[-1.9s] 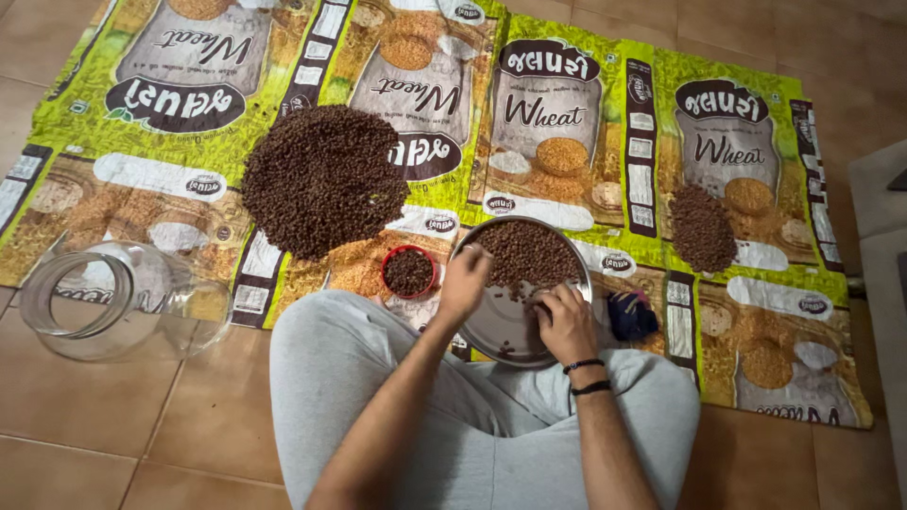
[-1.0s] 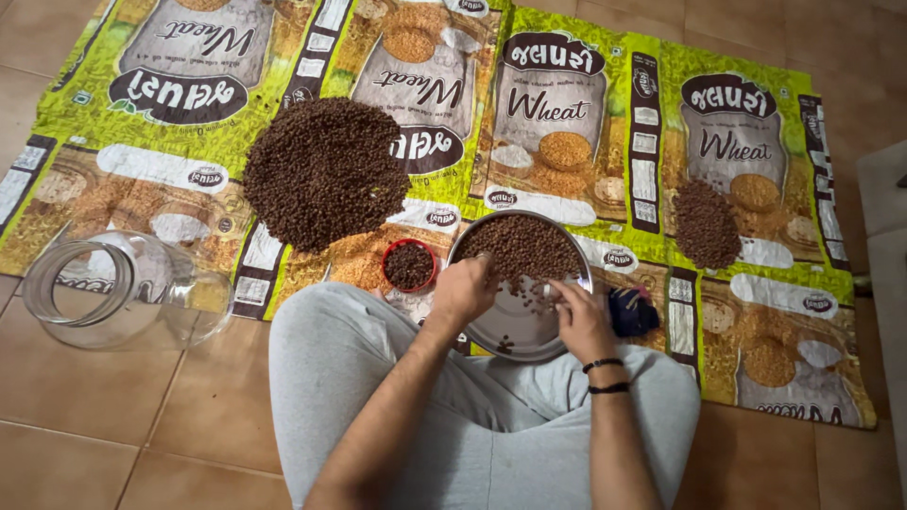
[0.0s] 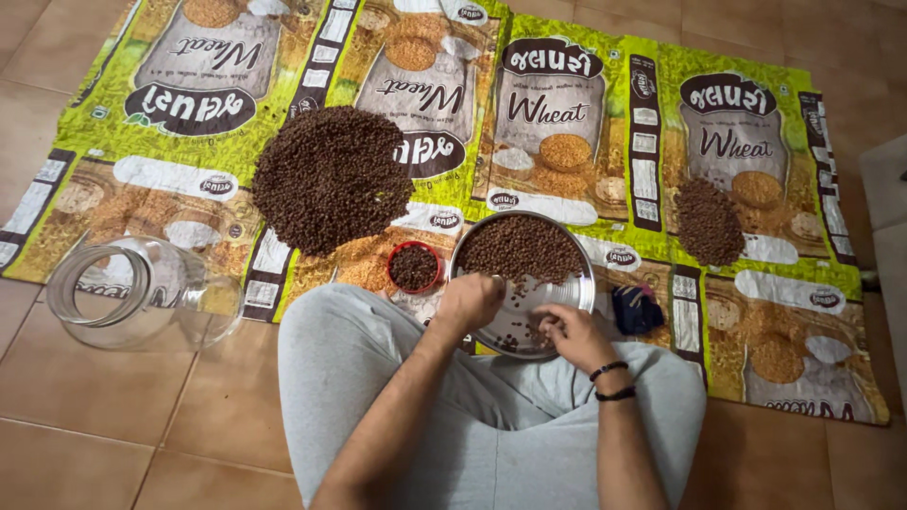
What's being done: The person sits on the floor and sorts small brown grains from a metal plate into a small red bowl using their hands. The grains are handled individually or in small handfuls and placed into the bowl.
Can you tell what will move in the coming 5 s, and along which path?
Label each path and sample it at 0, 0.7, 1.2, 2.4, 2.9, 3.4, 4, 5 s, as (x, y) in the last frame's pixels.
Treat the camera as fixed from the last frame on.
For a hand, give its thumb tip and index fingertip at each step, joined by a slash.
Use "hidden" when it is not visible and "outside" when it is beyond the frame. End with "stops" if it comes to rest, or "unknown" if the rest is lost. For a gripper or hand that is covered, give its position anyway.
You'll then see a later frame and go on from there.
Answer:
left hand: (500, 292)/(495, 295) (518, 295)/(519, 293) (471, 256)/(478, 267) (489, 287)/(495, 288) (475, 246)/(482, 267) (494, 282)/(500, 280) (490, 257)/(491, 257) (488, 291)/(486, 296)
right hand: (548, 328)/(536, 313) (543, 323)/(534, 296) (540, 334)/(529, 310) (537, 299)/(531, 276) (539, 296)/(533, 276) (549, 290)/(542, 278) (537, 299)/(530, 282) (527, 304)/(530, 300)

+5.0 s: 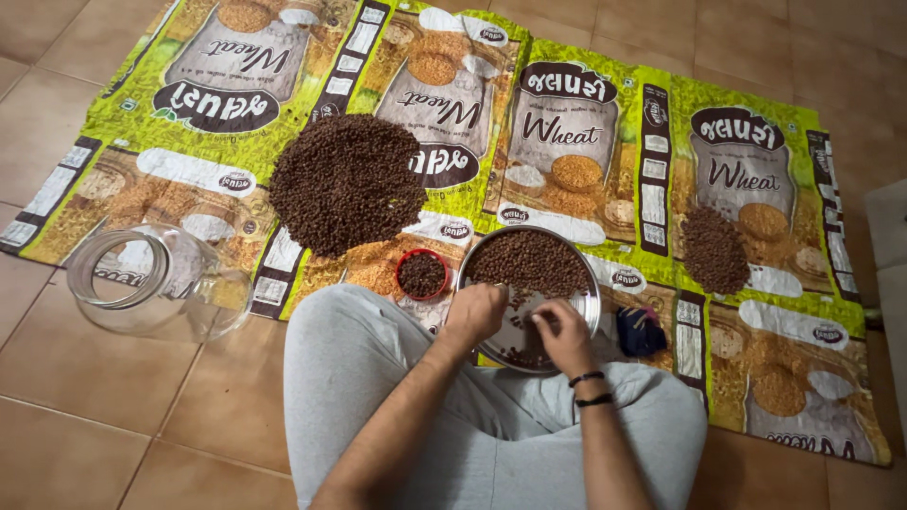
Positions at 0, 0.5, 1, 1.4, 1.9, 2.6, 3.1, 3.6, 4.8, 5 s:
small brown grains: (519, 306) (521, 304) (513, 313) (516, 305) (522, 327) (513, 304) (510, 293) (508, 296) (515, 306) (517, 306)
left hand: (499, 301)/(496, 306) (483, 261)/(487, 272) (504, 310)/(502, 308) (492, 315)/(493, 321) (507, 331)/(507, 334) (513, 291)/(516, 306) (451, 236)/(463, 263) (488, 271)/(485, 265) (495, 295)/(496, 295) (506, 281)/(503, 284)
right hand: (536, 317)/(540, 313) (534, 318)/(538, 315) (521, 326)/(523, 319) (540, 330)/(540, 326) (538, 333)/(538, 329) (560, 309)/(560, 303) (561, 308)/(557, 291) (527, 303)/(518, 289) (523, 309)/(524, 300) (555, 290)/(552, 287)

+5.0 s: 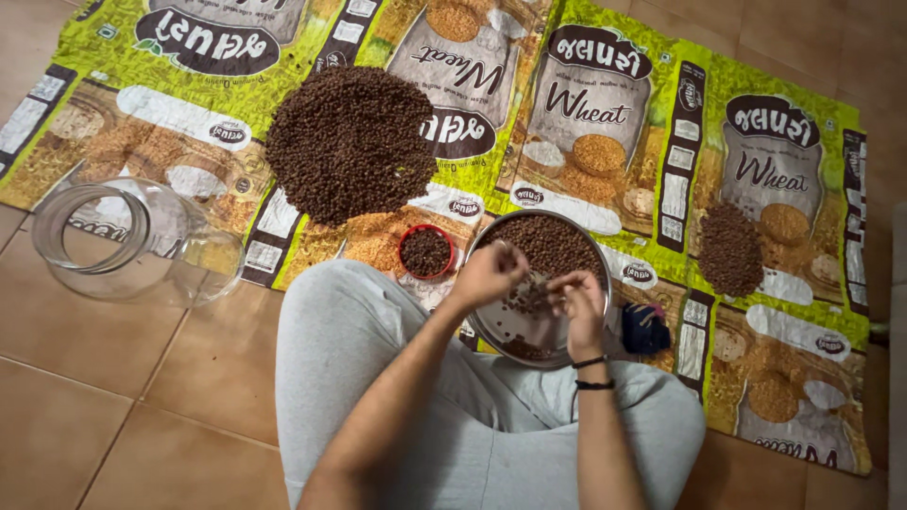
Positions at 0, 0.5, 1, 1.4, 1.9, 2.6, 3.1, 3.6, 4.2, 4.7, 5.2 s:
left hand: (518, 269)/(515, 272) (514, 272)/(518, 271) (514, 277)/(517, 276) (514, 281)/(515, 277) (517, 285)/(519, 281) (504, 246)/(503, 262) (514, 276)/(518, 276) (511, 276)/(514, 276) (498, 241)/(497, 254) (537, 278)/(546, 315) (509, 262)/(512, 258)
right hand: (569, 286)/(566, 282) (547, 290)/(539, 277) (548, 294)/(547, 282) (542, 294)/(538, 276) (545, 287)/(537, 274) (533, 289)/(540, 286) (579, 283)/(576, 279) (544, 288)/(543, 280) (593, 288)/(593, 283) (553, 303)/(546, 291) (555, 308)/(543, 284)

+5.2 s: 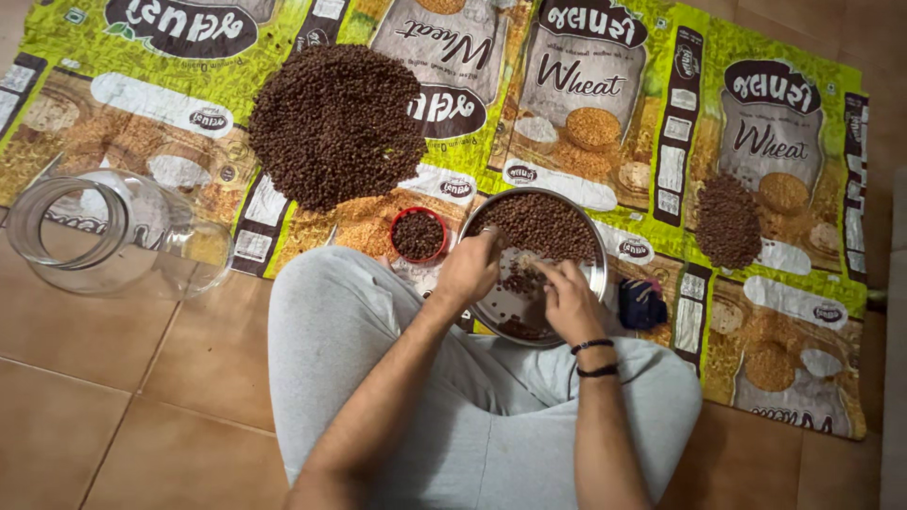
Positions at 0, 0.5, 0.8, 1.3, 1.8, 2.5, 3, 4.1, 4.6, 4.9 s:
left hand: (499, 242)/(502, 238) (498, 271)/(499, 271) (492, 279)/(497, 275) (499, 272)/(499, 274) (507, 286)/(510, 289) (504, 280)/(510, 278) (512, 235)/(507, 254) (481, 266)/(489, 259) (501, 288)/(503, 287) (488, 272)/(495, 269)
right hand: (548, 287)/(536, 263) (539, 287)/(533, 277) (535, 290)/(533, 280) (542, 293)/(544, 286) (569, 282)/(563, 268) (556, 285)/(555, 278) (542, 297)/(538, 287) (557, 304)/(542, 288) (552, 311)/(535, 305) (547, 302)/(537, 283)

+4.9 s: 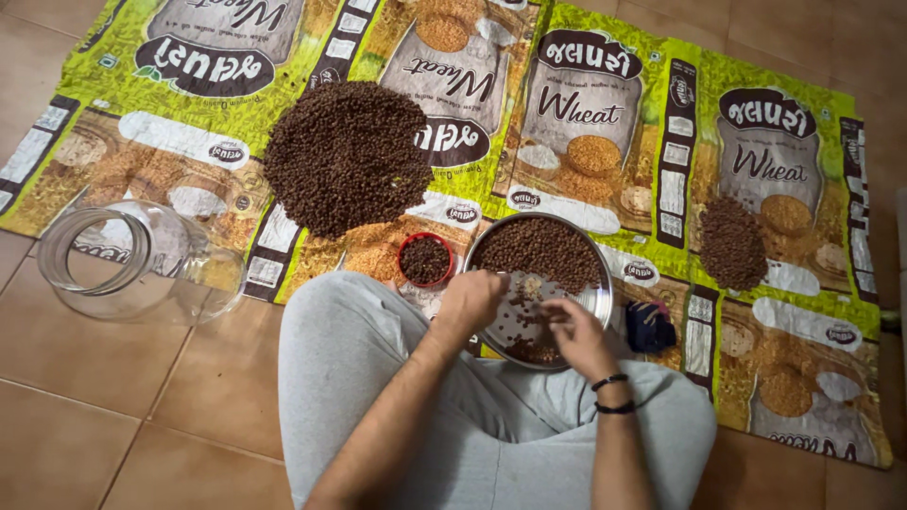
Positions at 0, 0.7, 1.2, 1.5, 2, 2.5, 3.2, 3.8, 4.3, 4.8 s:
small brown grains: (526, 306) (525, 300) (520, 299) (512, 296) (493, 282) (497, 285) (505, 290) (490, 275) (496, 281) (506, 289)
left hand: (495, 298)/(501, 295) (515, 261)/(521, 271) (492, 239)/(498, 255) (481, 250)/(475, 249) (469, 272)/(473, 271) (472, 270)/(473, 273) (460, 236)/(466, 247) (468, 261)/(471, 262) (474, 274)/(477, 269) (480, 274)/(483, 272)
right hand: (553, 327)/(543, 309) (540, 325)/(528, 308) (533, 325)/(516, 310) (531, 307)/(522, 296) (516, 291)/(502, 280) (516, 289)/(513, 278) (524, 277)/(520, 275) (509, 277)/(503, 264) (512, 283)/(508, 273) (516, 285)/(512, 274)

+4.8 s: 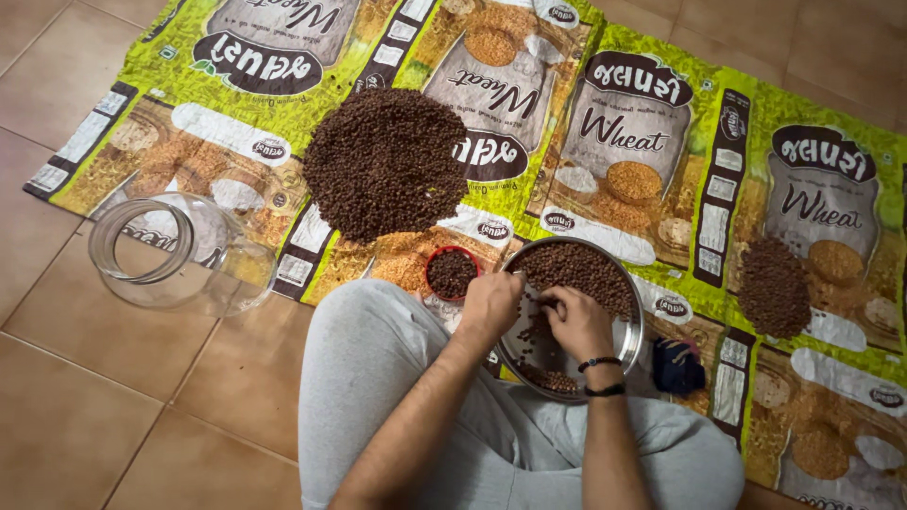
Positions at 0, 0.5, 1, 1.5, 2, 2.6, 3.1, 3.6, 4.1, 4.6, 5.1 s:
small brown grains: (536, 312) (538, 318) (534, 311) (539, 312) (539, 311) (545, 316) (544, 319) (545, 321) stops
left hand: (511, 293)/(514, 292) (535, 276)/(529, 279) (517, 261)/(510, 263) (503, 284)/(506, 283) (528, 273)/(526, 275) (499, 291)/(502, 288) (501, 299)/(503, 298) (509, 299)/(511, 299) (512, 260)/(512, 276) (527, 314)/(533, 314) (523, 313)/(526, 313)
right hand: (548, 309)/(544, 298) (546, 310)/(547, 294) (546, 295)/(546, 289) (558, 297)/(550, 286) (543, 298)/(544, 288) (585, 291)/(585, 285) (567, 325)/(558, 304) (580, 332)/(576, 318) (593, 338)/(586, 324) (595, 342)/(585, 327) (553, 345)/(555, 333)

